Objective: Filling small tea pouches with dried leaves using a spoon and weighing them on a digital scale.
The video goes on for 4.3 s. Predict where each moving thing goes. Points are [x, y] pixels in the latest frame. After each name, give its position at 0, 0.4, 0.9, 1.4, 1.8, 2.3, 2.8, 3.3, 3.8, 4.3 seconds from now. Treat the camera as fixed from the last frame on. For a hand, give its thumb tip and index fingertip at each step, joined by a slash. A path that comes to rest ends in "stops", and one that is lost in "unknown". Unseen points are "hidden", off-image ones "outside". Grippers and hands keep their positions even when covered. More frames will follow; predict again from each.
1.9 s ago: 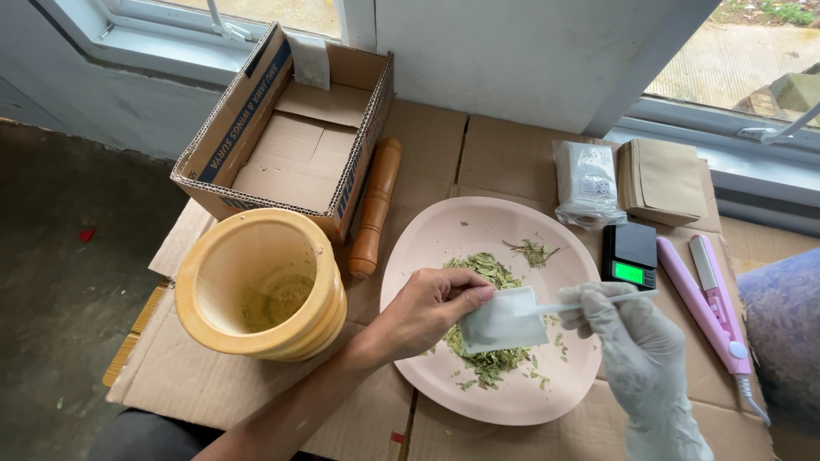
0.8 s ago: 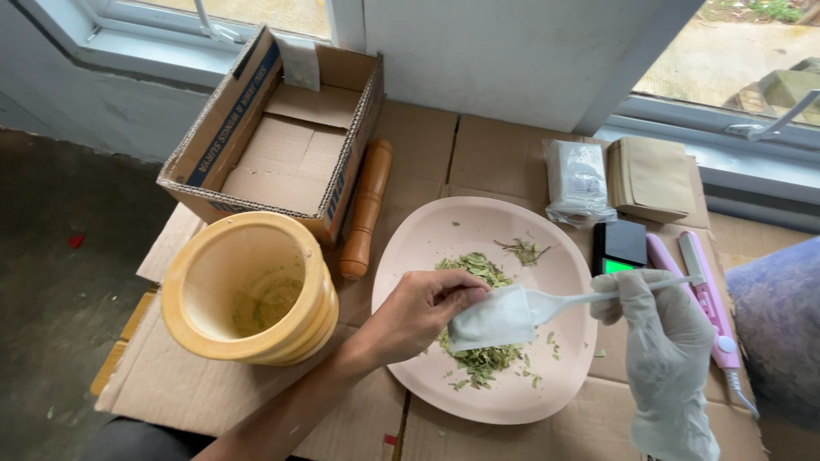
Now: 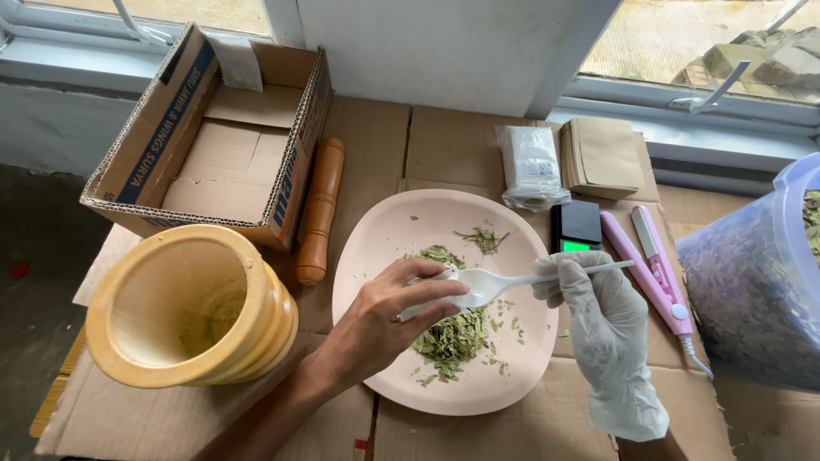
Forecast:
small white tea pouch: [433, 295] [431, 296] [425, 279] [425, 271] [428, 290] [424, 301] [427, 295] [428, 305] stops
white plastic spoon: [528, 279] [540, 256] [517, 265] [507, 262] [507, 269] [507, 268] [536, 257] [525, 271] [519, 285] [514, 289]
left hand: [451, 313]/[464, 290] [432, 296]/[444, 281] [426, 290]/[428, 293] [419, 285]/[426, 289] [425, 285]/[442, 286] [427, 293]/[432, 285] [422, 293]/[434, 279] [433, 292]/[437, 280] [438, 294]/[441, 280] [426, 297]/[438, 293]
right hand: [566, 266]/[544, 266] [567, 252]/[549, 246] [542, 247]/[523, 256] [535, 253]/[515, 255] [529, 252]/[521, 267] [530, 255]/[510, 263] [566, 241]/[544, 248] [552, 257]/[533, 259] [545, 288]/[542, 277] [541, 293]/[537, 288]

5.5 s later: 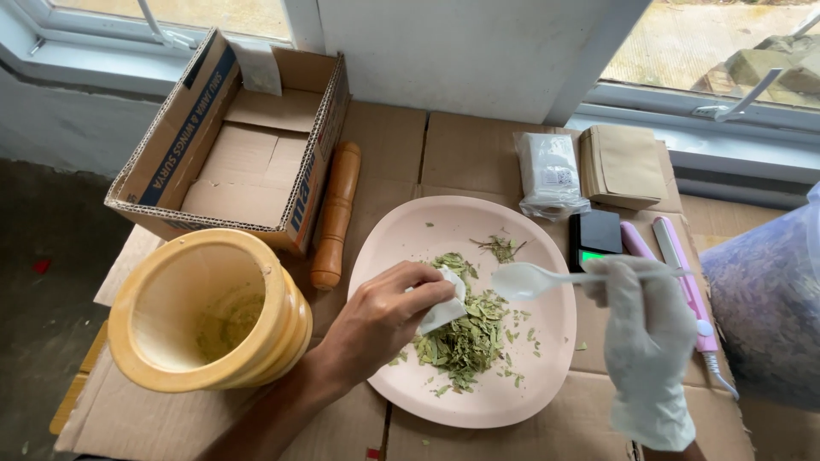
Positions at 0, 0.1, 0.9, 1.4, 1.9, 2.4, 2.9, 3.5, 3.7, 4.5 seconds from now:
white plastic spoon: [577, 278] [560, 268] [518, 281] [552, 268] [533, 278] [525, 298] [524, 295] [524, 283] [529, 284] [548, 272]
left hand: [437, 304]/[452, 292] [435, 297]/[447, 286] [434, 294]/[441, 286] [435, 300]/[445, 290] [442, 298]/[446, 289] [423, 295]/[445, 291] [428, 297]/[455, 294] [438, 300]/[450, 297] [436, 301]/[448, 299] [440, 306]/[449, 299]
right hand: [615, 269]/[599, 270] [589, 262]/[578, 256] [545, 270]/[525, 276] [579, 251]/[561, 259] [561, 279]/[554, 268] [543, 308]/[539, 296] [552, 302]/[556, 290] [557, 263]/[536, 274] [563, 261]/[541, 273] [587, 253]/[559, 262]

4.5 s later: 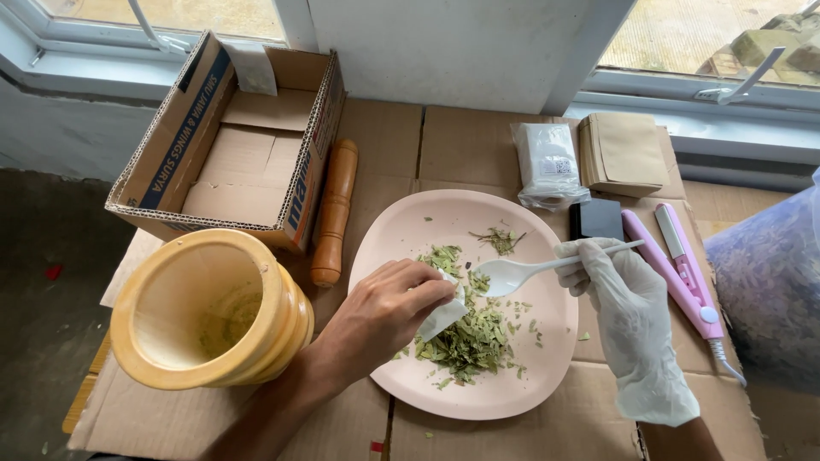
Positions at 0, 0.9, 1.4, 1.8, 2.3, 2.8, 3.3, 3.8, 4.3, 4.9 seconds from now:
small white tea pouch: [443, 311] [455, 299] [456, 296] [465, 275] [474, 281] [470, 278] [467, 276] [456, 283] [454, 295] [449, 301]
white plastic spoon: [548, 265] [517, 303] [515, 292] [552, 269] [555, 272] [577, 268] [581, 279] [561, 291] [572, 284] [561, 274]
left hand: [440, 303]/[449, 296] [441, 296]/[453, 298] [450, 305]/[470, 294] [439, 266]/[441, 282] [459, 300]/[460, 257] [457, 296]/[456, 265] [455, 297]/[459, 272] [458, 296]/[466, 267] [451, 277]/[465, 276] [450, 275]/[466, 276]
right hand: [587, 245]/[559, 255] [539, 316]/[531, 303] [538, 295]/[526, 283] [588, 265]/[570, 259] [588, 264]/[569, 260] [623, 258]/[598, 257] [618, 283]/[604, 277] [597, 289]/[573, 282] [605, 285]/[580, 276] [594, 271]/[564, 270]

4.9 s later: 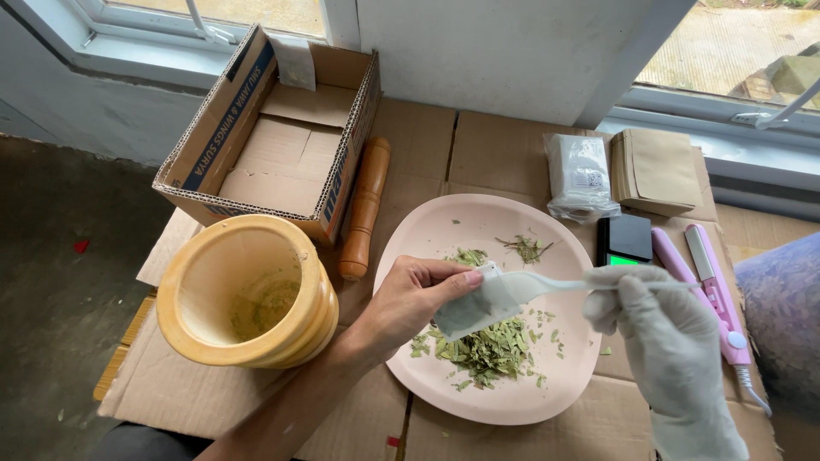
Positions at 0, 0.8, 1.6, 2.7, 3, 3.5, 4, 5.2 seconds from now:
small white tea pouch: [475, 302] [467, 302] [482, 320] [488, 327] [493, 328] [490, 328] [491, 331] [487, 326]
white plastic spoon: [589, 284] [597, 288] [577, 299] [585, 301] [582, 302] [575, 303] stops
left hand: [479, 277]/[493, 279] [473, 276]/[484, 278] [487, 293]/[498, 300] [491, 300]/[502, 299] [493, 300]/[502, 306] [493, 304]/[503, 304] [495, 305]/[504, 306] [491, 299]/[498, 304]
right hand: [623, 283]/[593, 281] [657, 278]/[616, 285] [618, 278]/[577, 291] [631, 278]/[592, 295] [626, 278]/[585, 297] [622, 277]/[589, 293] [622, 277]/[582, 291] [618, 283]/[575, 293]

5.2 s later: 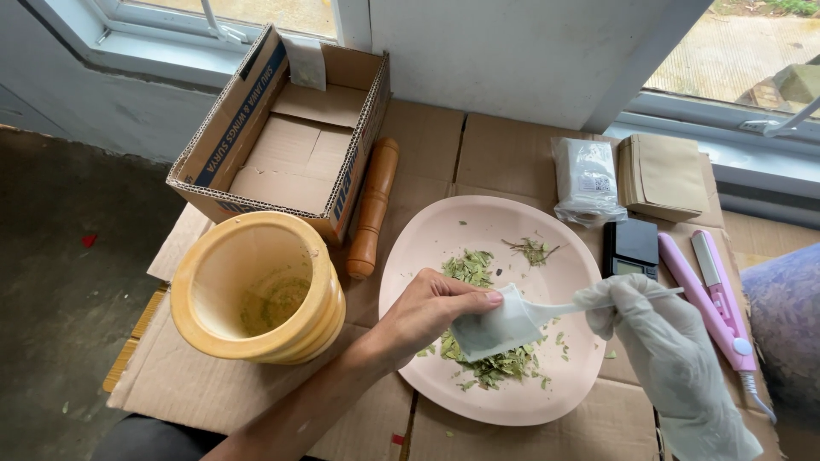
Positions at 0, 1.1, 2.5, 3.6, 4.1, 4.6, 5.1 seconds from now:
small white tea pouch: [495, 325] [474, 266] [493, 304] [513, 304] [521, 309] [521, 319] [479, 303]
white plastic spoon: [579, 307] [582, 303] [562, 324] [551, 340] [537, 351] [536, 344] [585, 291]
left hand: [499, 299]/[506, 304] [480, 271]/[477, 237] [485, 287]/[498, 277] [504, 306]/[512, 279] [526, 329]/[546, 302] [511, 316]/[521, 315] [458, 291]/[490, 286]
right hand: [627, 286]/[583, 295] [611, 265]/[594, 286] [582, 294]/[559, 303] [561, 308]/[566, 345] [544, 316]/[549, 341] [547, 313]/[553, 347] [612, 264]/[597, 283]

